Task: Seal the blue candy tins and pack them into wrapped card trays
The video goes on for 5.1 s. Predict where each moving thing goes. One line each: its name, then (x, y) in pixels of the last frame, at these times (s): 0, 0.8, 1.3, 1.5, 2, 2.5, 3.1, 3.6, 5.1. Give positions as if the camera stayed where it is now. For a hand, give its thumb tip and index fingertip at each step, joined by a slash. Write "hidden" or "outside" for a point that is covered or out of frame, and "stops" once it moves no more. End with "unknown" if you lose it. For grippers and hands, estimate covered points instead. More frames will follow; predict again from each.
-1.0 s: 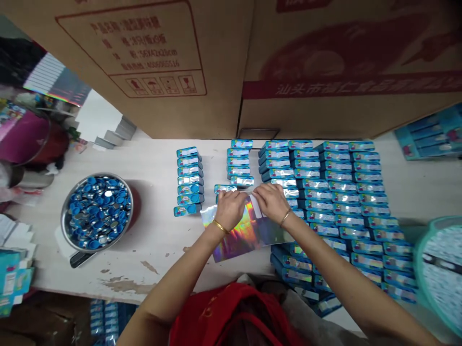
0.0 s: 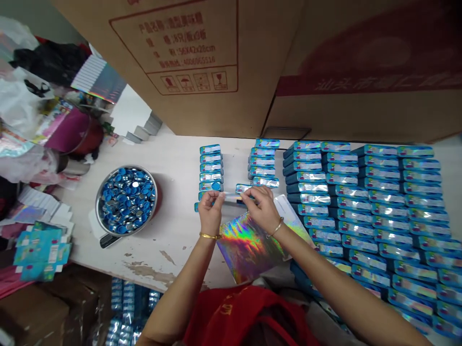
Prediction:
holographic sticker sheet: (261, 240) (261, 240) (258, 240) (258, 240) (268, 233) (275, 233) stops
holographic seal strip: (231, 196) (211, 187) stops
holographic seal strip: hidden hidden hidden hidden (278, 237) (230, 207) (212, 197) stops
left hand: (223, 193)/(221, 196) (210, 187)/(192, 177) (242, 217)/(243, 212) (249, 214)/(252, 211) (274, 235)/(274, 236) (224, 202)/(218, 203) (208, 197)/(205, 198) (208, 197)/(194, 189) (224, 215)/(216, 217)
right hand: (242, 193)/(243, 201) (224, 188)/(221, 191) (250, 204)/(250, 205) (261, 208)/(262, 213) (271, 200)/(271, 205) (239, 204)/(240, 213) (224, 194)/(225, 198) (219, 201)/(222, 205) (243, 219)/(243, 217)

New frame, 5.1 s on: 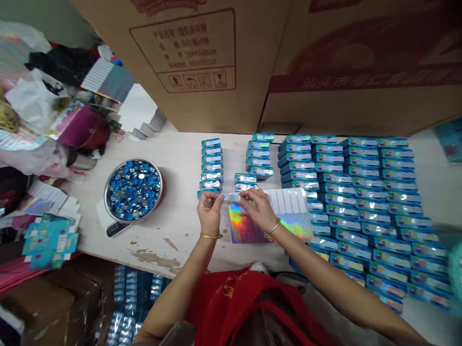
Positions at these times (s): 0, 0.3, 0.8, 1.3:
holographic seal strip: (231, 197) (213, 194) stops
left hand: (223, 194)/(216, 197) (206, 194)/(204, 198) (207, 194)/(203, 194) unknown
right hand: (240, 199)/(240, 199) (222, 192)/(225, 198) (220, 192)/(222, 194) (223, 204)/(221, 207)

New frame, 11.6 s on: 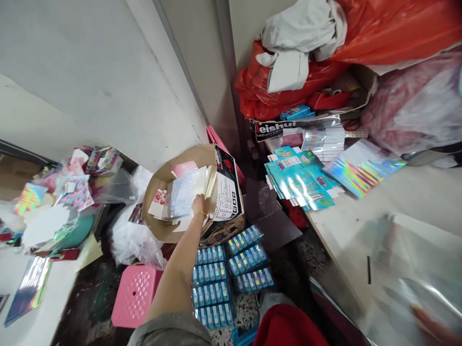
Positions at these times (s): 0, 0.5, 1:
small clear plastic bag: (208, 187) (204, 191) (213, 150)
left hand: (207, 197)/(204, 199) (203, 200)/(202, 204) (214, 182)/(219, 181)

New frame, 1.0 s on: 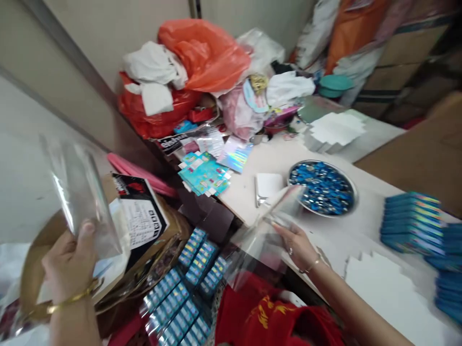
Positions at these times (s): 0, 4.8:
large clear plastic sheets: (261, 240) outside
white digital scale: (269, 188) (292, 192)
left hand: (95, 226)/(104, 222) (319, 204)/(308, 199)
right hand: (274, 224)/(273, 223) outside

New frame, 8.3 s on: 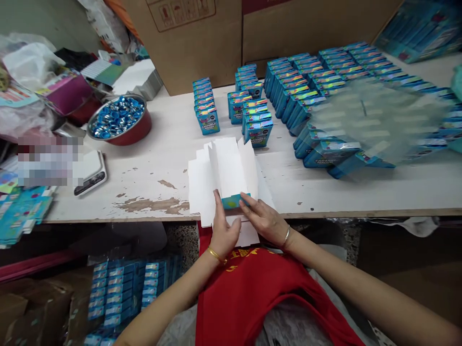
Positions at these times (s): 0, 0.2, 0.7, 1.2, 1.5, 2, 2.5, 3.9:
white and blue card tray blank: (231, 175) (231, 174) (229, 173) (227, 172) (228, 186) (229, 196) (231, 200) (235, 189)
left hand: (235, 217)/(214, 193) (237, 214)/(215, 189) (231, 207)/(246, 188) (234, 207)/(242, 191) (262, 216)/(260, 213) (220, 181)/(223, 177) (227, 183)/(228, 183) (228, 198)/(229, 196)
right hand: (251, 214)/(238, 201) (246, 214)/(235, 202) (245, 205)/(239, 202) (243, 208)/(245, 190) (258, 189)/(248, 172) (251, 194)/(245, 182) (256, 189)/(250, 189) (249, 202)/(247, 187)

